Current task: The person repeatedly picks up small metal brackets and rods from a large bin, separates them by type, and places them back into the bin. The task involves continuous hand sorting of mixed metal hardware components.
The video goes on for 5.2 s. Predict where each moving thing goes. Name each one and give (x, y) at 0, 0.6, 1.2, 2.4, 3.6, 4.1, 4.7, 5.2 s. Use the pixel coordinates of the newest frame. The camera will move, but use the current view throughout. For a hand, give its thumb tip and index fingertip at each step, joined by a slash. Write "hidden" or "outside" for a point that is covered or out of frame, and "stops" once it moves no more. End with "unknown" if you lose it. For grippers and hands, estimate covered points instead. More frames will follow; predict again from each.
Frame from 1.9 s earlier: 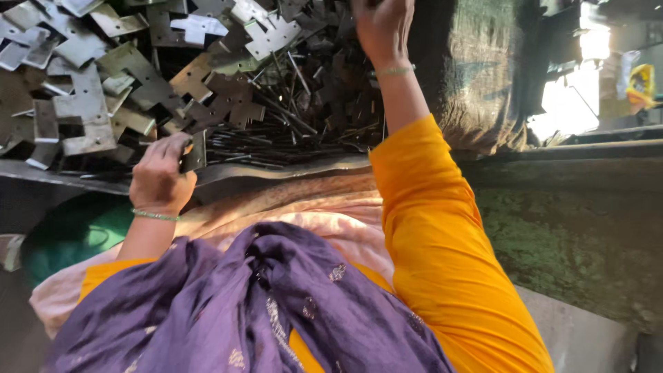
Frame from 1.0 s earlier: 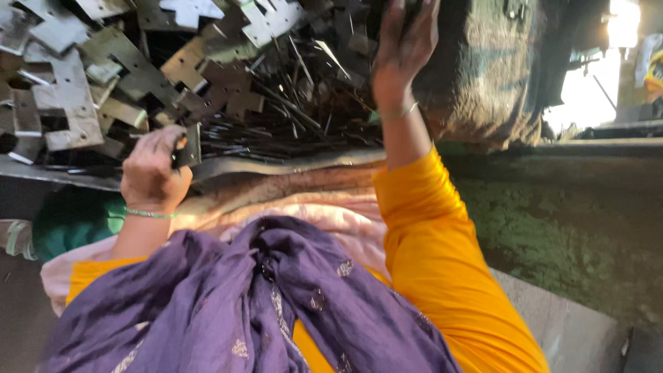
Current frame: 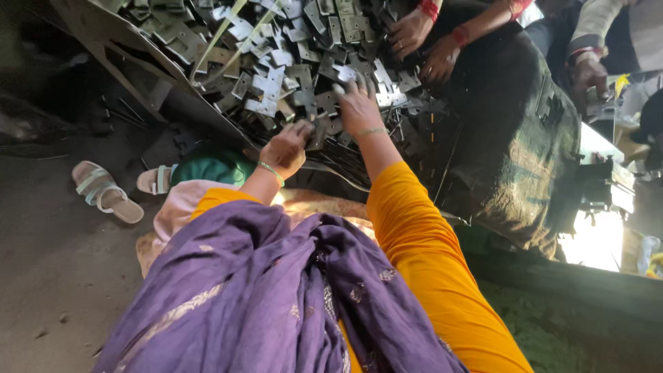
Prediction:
metal hinge leaf: (314, 133) (250, 136) (325, 159) (521, 167) hidden hidden hidden hidden
metal hinge leaf: hidden (386, 137) (336, 160) (527, 163) hidden hidden hidden hidden
metal hinge leaf: hidden hidden hidden hidden (318, 134) (274, 115) (382, 158) (530, 156)
metal hinge leaf: hidden hidden hidden hidden (425, 168) (430, 168) (386, 160) (533, 155)
left hand: (299, 144)/(311, 129) (269, 126)/(272, 125) (319, 144)/(342, 148) (297, 119)/(318, 109) (306, 131)/(306, 129) (255, 95)/(260, 94) (350, 155)/(341, 131) (257, 118)/(233, 98)
right hand: (345, 108)/(330, 84) (399, 148)/(408, 135) (342, 183)/(331, 162) (504, 177)/(512, 165) (429, 159)/(425, 158) (416, 167)/(419, 153) (377, 172)/(377, 148) (515, 169)/(536, 146)

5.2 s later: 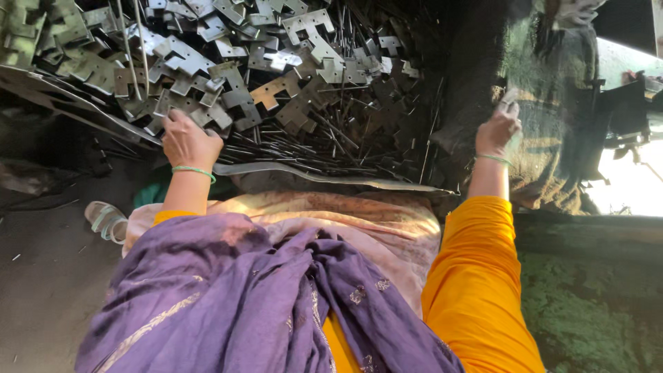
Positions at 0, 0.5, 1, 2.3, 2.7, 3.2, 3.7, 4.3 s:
metal hinge leaf: (506, 104) (489, 117) (489, 117) hidden hidden hidden hidden hidden
metal hinge leaf: (511, 102) (497, 118) (497, 118) hidden hidden hidden hidden hidden
metal hinge leaf: hidden (226, 118) (132, 114) (215, 135) (268, 161) (462, 90) (498, 104) hidden
metal hinge leaf: hidden hidden hidden (313, 118) (291, 169) (473, 90) (507, 106) hidden
metal hinge leaf: hidden hidden hidden hidden hidden hidden (267, 88) (268, 134)
left hand: (212, 129)/(182, 116) (242, 118)/(242, 108) (89, 87)/(120, 63) (221, 115)/(219, 107) (250, 140)/(279, 127) (279, 116)/(242, 91) (270, 114)/(257, 96) (267, 137)/(271, 134)
right hand: (502, 119)/(520, 89) (298, 130)/(283, 114) (299, 132)/(288, 119) (321, 118)/(321, 101) (306, 169)/(304, 157) (459, 112)/(471, 92) (353, 129)/(367, 117) (331, 137)/(329, 112)

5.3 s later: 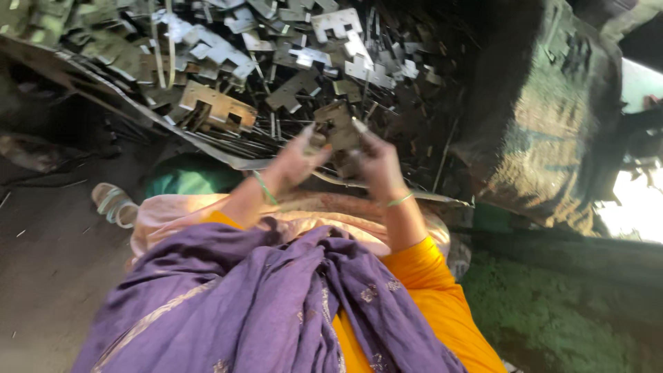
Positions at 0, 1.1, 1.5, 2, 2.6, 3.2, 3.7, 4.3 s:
metal hinge leaf: (329, 135) (525, 137) (525, 137) hidden hidden hidden hidden hidden
metal hinge leaf: (342, 130) (534, 140) (534, 140) hidden hidden hidden hidden hidden
metal hinge leaf: hidden (235, 88) (291, 126) (280, 124) (279, 93) (318, 148) (448, 121) (524, 133)
metal hinge leaf: hidden hidden hidden (422, 141) (363, 153) stops
metal hinge leaf: hidden hidden hidden hidden (414, 126) (350, 152) (454, 115) (532, 134)
left hand: (331, 147)/(325, 127) (220, 64)/(233, 55) (282, 139)/(288, 117) (279, 131)/(285, 131) (281, 86)/(287, 87) (307, 131)/(329, 129) (251, 126)/(251, 124) (275, 115)/(272, 109)
right hand: (350, 155)/(349, 130) (408, 175)/(413, 156) (420, 175)/(411, 157) (434, 148)/(436, 138) (425, 121)/(428, 114) (354, 170)/(352, 157) (454, 147)/(463, 128) (404, 144)/(413, 126)

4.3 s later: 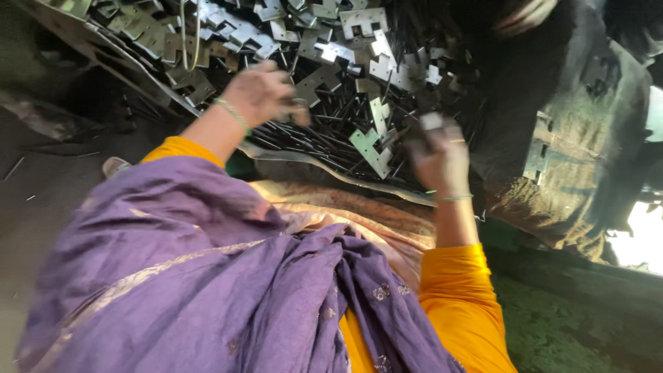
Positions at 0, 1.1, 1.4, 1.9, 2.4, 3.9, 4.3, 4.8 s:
metal hinge leaf: (371, 151) (400, 152) (399, 135) (436, 137) (543, 153) (543, 153) hidden hidden
metal hinge leaf: (285, 98) (320, 108) (326, 128) (425, 136) (536, 151) (536, 151) hidden hidden
metal hinge leaf: hidden hidden hidden hidden (234, 42) (296, 104) (330, 130) (556, 137)
metal hinge leaf: hidden hidden hidden hidden hidden (407, 131) (344, 144) (563, 137)
left hand: (286, 104)/(283, 96) (329, 109)/(334, 104) (331, 109)/(341, 100) (318, 84)/(296, 77) (278, 88)/(268, 54) (311, 96)/(319, 82) (349, 109)/(351, 127) (254, 65)/(254, 59)
right hand: (414, 146)/(425, 129) (406, 154)/(403, 141) (393, 152)/(403, 125) (436, 152)/(443, 137) (488, 130)/(496, 116) (407, 154)/(414, 136) (349, 165)/(341, 138) (542, 139)/(561, 130)

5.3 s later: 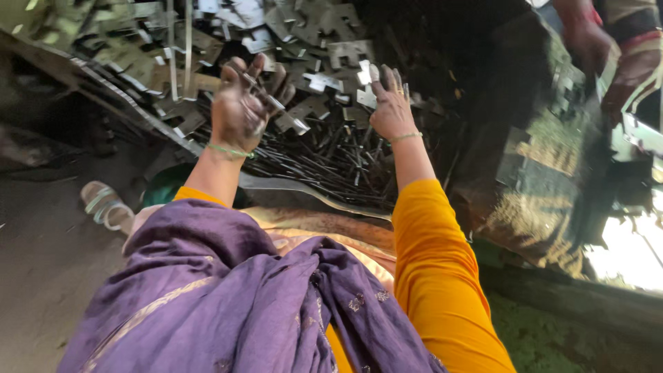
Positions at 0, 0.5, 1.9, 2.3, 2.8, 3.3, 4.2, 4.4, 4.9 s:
metal hinge leaf: (269, 100) (255, 137) (389, 165) (555, 196) (547, 199) (547, 199) hidden hidden hidden
metal hinge leaf: hidden (405, 107) (403, 173) (563, 196) (558, 202) (558, 202) hidden hidden hidden
left hand: (245, 69)/(248, 60) (265, 134)/(268, 109) (361, 188)/(367, 162) (259, 132)/(246, 103) (263, 137)/(263, 123) (262, 142)/(264, 133) stops
right hand: (382, 112)/(372, 75) (380, 113)/(378, 102) (403, 189)/(407, 169) (547, 208)/(579, 187) (402, 152)/(420, 128) (404, 151)/(404, 129) (394, 186)/(396, 155) (401, 183)/(396, 155) (490, 165)/(465, 149)

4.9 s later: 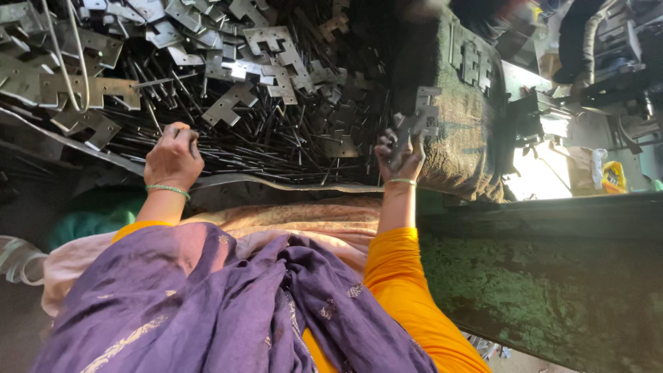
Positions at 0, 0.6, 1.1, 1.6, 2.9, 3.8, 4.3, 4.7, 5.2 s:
metal hinge leaf: (340, 146) (316, 141) (356, 147) (342, 150) (350, 153) (305, 158) (447, 114) (458, 121) (458, 121)
metal hinge leaf: hidden hidden hidden hidden (242, 95) (287, 163) (441, 112) (451, 120) (451, 120)
metal hinge leaf: (91, 91) (91, 91) (91, 91) (91, 91) (91, 91) (91, 91) (86, 88) (81, 85) (178, 127)
metal hinge leaf: hidden hidden hidden hidden hidden hidden hidden (334, 140) (341, 124)
left hand: (195, 141)/(194, 136) (196, 142)/(196, 135) (207, 125)/(207, 114) (213, 76)/(211, 58) (222, 71)/(217, 59) (308, 167)/(306, 148) (121, 116)/(82, 74) (106, 93)/(107, 90) (124, 88)/(156, 105)
right hand: (421, 127)/(397, 116) (323, 139)/(325, 137) (348, 157)/(353, 150) (329, 157)/(343, 146) (334, 163)/(344, 148) (319, 178)/(319, 147) (440, 144)/(449, 122) (347, 158)/(349, 127) (359, 128)/(356, 117)

